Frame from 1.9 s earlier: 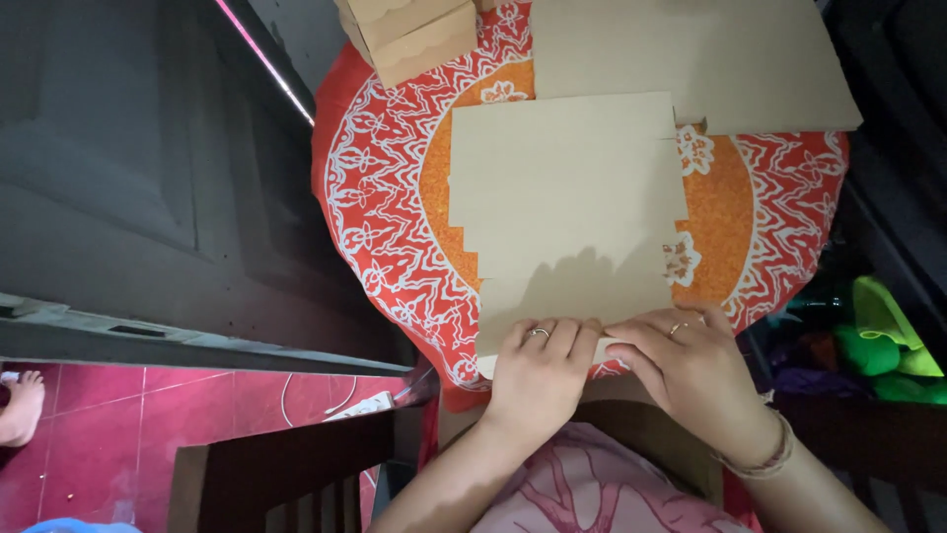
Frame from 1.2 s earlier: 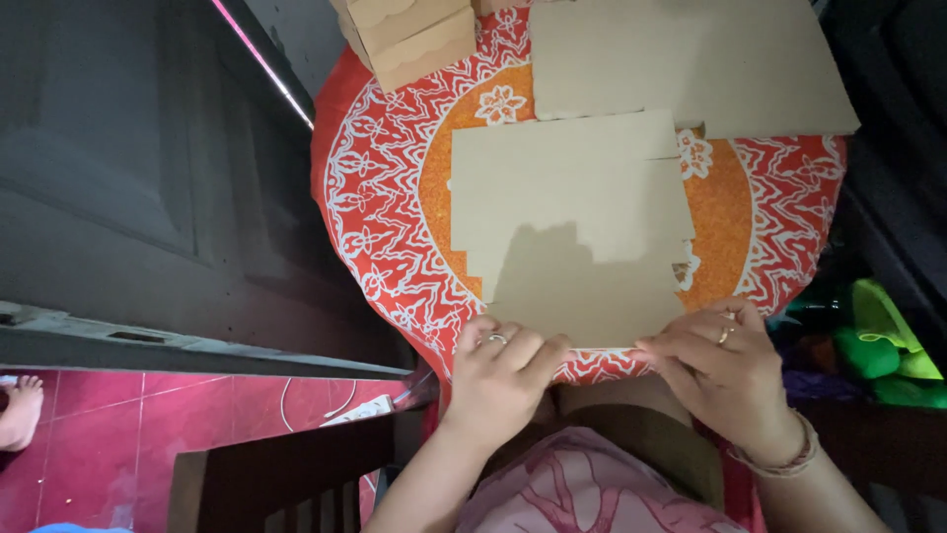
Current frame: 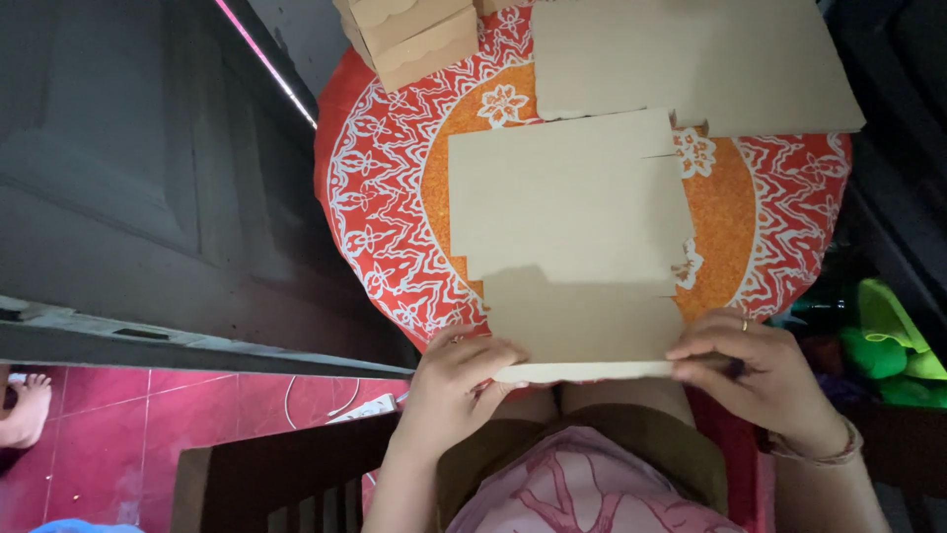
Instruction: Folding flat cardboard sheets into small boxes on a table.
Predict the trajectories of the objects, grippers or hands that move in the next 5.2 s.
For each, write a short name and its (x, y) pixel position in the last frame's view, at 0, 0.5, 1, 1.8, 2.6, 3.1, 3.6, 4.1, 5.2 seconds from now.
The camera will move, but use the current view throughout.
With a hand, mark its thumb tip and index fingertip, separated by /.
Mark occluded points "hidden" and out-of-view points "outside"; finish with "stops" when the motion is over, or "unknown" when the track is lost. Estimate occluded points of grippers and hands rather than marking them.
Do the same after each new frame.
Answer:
left hand: (514, 366)/(520, 363) (537, 391)/(529, 343) (504, 280)/(495, 267) (600, 377)/(590, 310) (596, 416)/(569, 317) (587, 413)/(554, 319) (598, 394)/(585, 318) (556, 383)/(523, 326) (531, 337)/(480, 278)
right hand: (674, 371)/(671, 359) (696, 345)/(677, 352) (663, 261)/(719, 203) (607, 356)/(592, 310) (612, 366)/(610, 304) (638, 371)/(626, 315) (611, 372)/(590, 318) (670, 355)/(648, 317) (652, 323)/(679, 264)

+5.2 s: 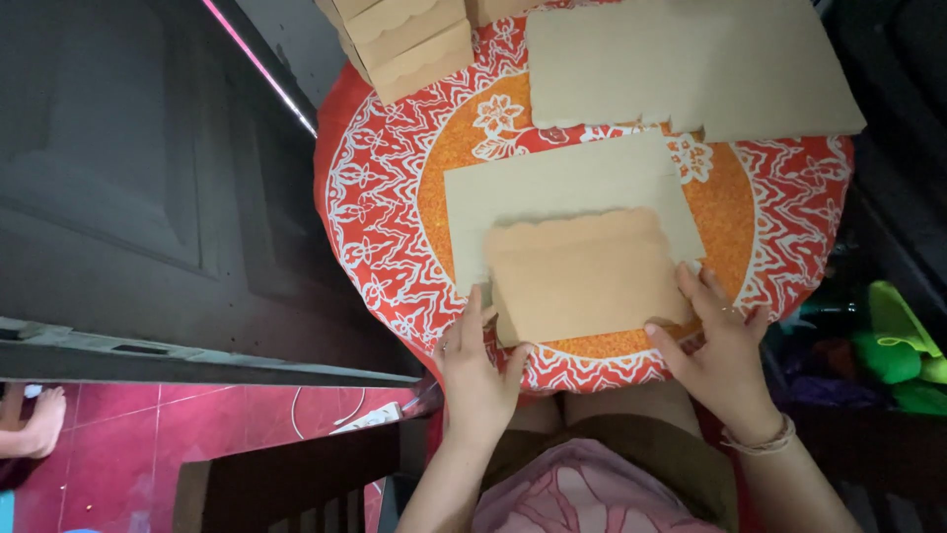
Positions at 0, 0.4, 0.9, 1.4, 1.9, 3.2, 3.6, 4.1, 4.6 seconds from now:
die-cut cardboard box sheet with scalloped flap: (574, 241) (586, 273) (584, 137) (562, 272) (558, 286) (516, 265) (510, 254) stops
left hand: (528, 349)/(475, 291) (502, 345)/(519, 339) (734, 185)/(720, 141) (664, 273)/(675, 256) (578, 374)/(583, 310) (618, 378)/(550, 296) (562, 346)/(529, 286) (579, 339)/(512, 280) (591, 359)/(507, 278)
right hand: (651, 333)/(677, 273) (705, 318)/(746, 265) (574, 392)/(541, 359) unknown

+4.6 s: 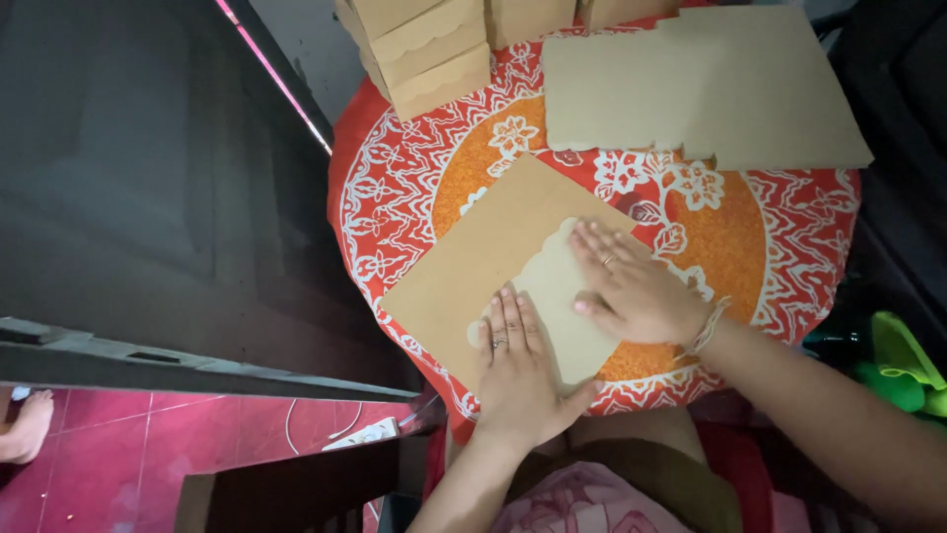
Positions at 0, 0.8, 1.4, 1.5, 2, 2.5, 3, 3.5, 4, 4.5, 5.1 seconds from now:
die-cut cardboard box sheet with scalloped flap: (524, 274) (527, 284) (526, 292) (518, 290) (637, 308) (582, 249) (565, 259) (571, 255) (568, 253) (568, 256) (565, 263)
left hand: (601, 380)/(520, 297) (560, 366)/(489, 292) (549, 376)/(430, 315) (559, 387)/(474, 326) (575, 400)/(586, 354) (518, 334)/(508, 349) (566, 343)/(565, 303) (623, 414)/(583, 317) (578, 421)/(533, 331) (601, 409)/(553, 317) (596, 404)/(539, 312)
right hand: (574, 301)/(570, 237) (585, 321)/(604, 234) (634, 255)/(630, 242) (645, 242)/(649, 235) (880, 319)/(801, 293) (667, 291)/(674, 273) (630, 276)/(652, 225) (600, 361)/(586, 313) (630, 335)/(658, 284) (629, 333)/(634, 289) (606, 340)/(628, 267)

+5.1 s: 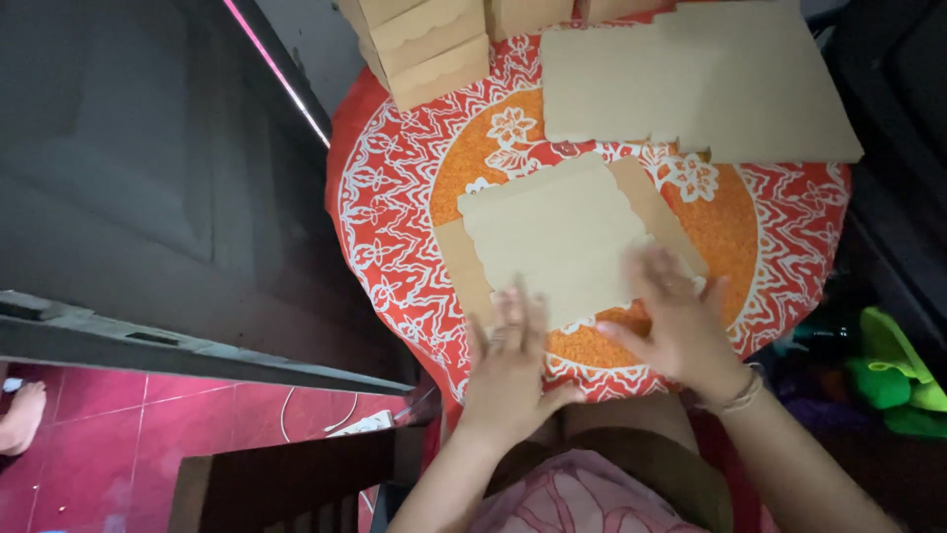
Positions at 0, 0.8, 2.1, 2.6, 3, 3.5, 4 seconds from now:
die-cut cardboard box sheet with scalloped flap: (562, 249) (582, 285) (590, 238) (589, 236) (591, 223) (593, 284) (597, 231)
left hand: (590, 388)/(535, 297) (510, 371)/(511, 341) (506, 268)/(502, 266) (476, 239)/(468, 223) (488, 267)/(470, 241) (485, 309)/(476, 292) (484, 307)/(420, 259)
right hand: (601, 325)/(624, 254) (719, 336)/(716, 325) (685, 247)/(681, 229) (709, 241)/(727, 171) (704, 224)/(725, 186) (710, 263)/(707, 238) (720, 217)/(746, 200)

